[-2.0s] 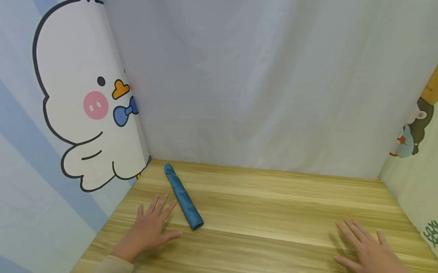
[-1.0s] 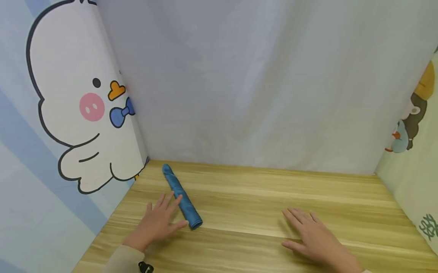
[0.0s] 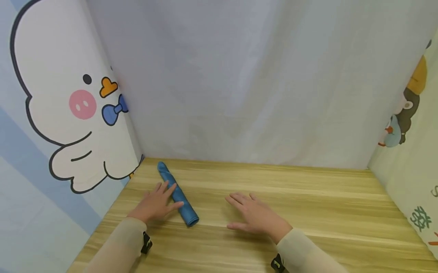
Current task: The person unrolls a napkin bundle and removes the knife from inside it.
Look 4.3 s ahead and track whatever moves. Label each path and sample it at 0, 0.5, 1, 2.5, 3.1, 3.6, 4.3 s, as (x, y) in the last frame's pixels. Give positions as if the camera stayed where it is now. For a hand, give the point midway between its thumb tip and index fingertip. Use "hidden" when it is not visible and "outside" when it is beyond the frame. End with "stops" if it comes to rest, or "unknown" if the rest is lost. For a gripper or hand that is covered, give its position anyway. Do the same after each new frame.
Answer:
blue rolled napkin bundle: (178, 195) (178, 195) (178, 195) (178, 196) (182, 201) (187, 205) (201, 207)
left hand: (179, 190) (181, 184) (181, 183) (182, 186) (185, 189) (190, 193) (204, 195)
right hand: (223, 206) (205, 209) (189, 215) (187, 215) (191, 221) (196, 226) (210, 230)

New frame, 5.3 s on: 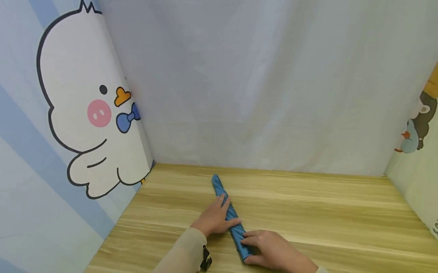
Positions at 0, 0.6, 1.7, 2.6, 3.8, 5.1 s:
blue rolled napkin bundle: (232, 217) (231, 217) (240, 221) (258, 222) (262, 225) (262, 224)
left hand: (231, 204) (225, 198) (235, 201) (255, 203) (260, 204) unknown
right hand: (238, 243) (233, 232) (239, 238) (251, 240) (256, 240) (262, 235)

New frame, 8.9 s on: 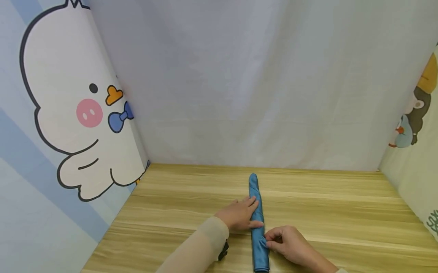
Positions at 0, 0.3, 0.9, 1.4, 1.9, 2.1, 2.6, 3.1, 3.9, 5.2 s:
right hand: (259, 237) (260, 236) (260, 236) (262, 234) (267, 240) (270, 243) (270, 242) (263, 239) (248, 235) (248, 228)

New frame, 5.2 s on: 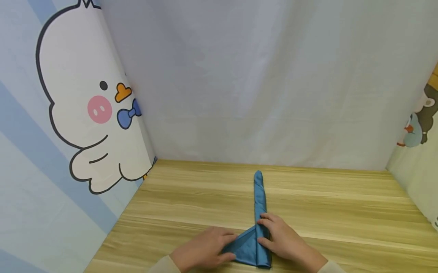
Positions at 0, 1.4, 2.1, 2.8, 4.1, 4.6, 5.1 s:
blue rolled napkin bundle: (259, 226) (240, 220) stops
left hand: (234, 240) (212, 243) (229, 226) unknown
right hand: (252, 224) (233, 228) (230, 227) (228, 225) (232, 225) stops

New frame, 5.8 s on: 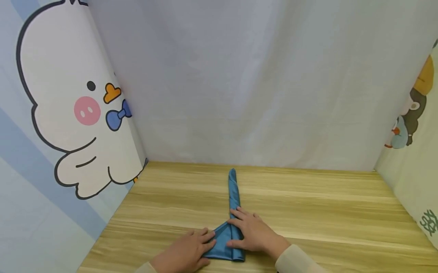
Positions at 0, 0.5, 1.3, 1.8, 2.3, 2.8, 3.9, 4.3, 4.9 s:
blue rolled napkin bundle: (233, 223) (232, 224) (233, 227) (234, 228) (233, 229) (233, 228) (235, 230) stops
left hand: (213, 246) (211, 249) (207, 251) (206, 251) (206, 250) (220, 239) (218, 241) (217, 242) (212, 243)
right hand: (223, 226) (225, 227) (227, 228) (229, 229) (229, 229) (222, 227) (228, 229) (230, 229) (234, 231)

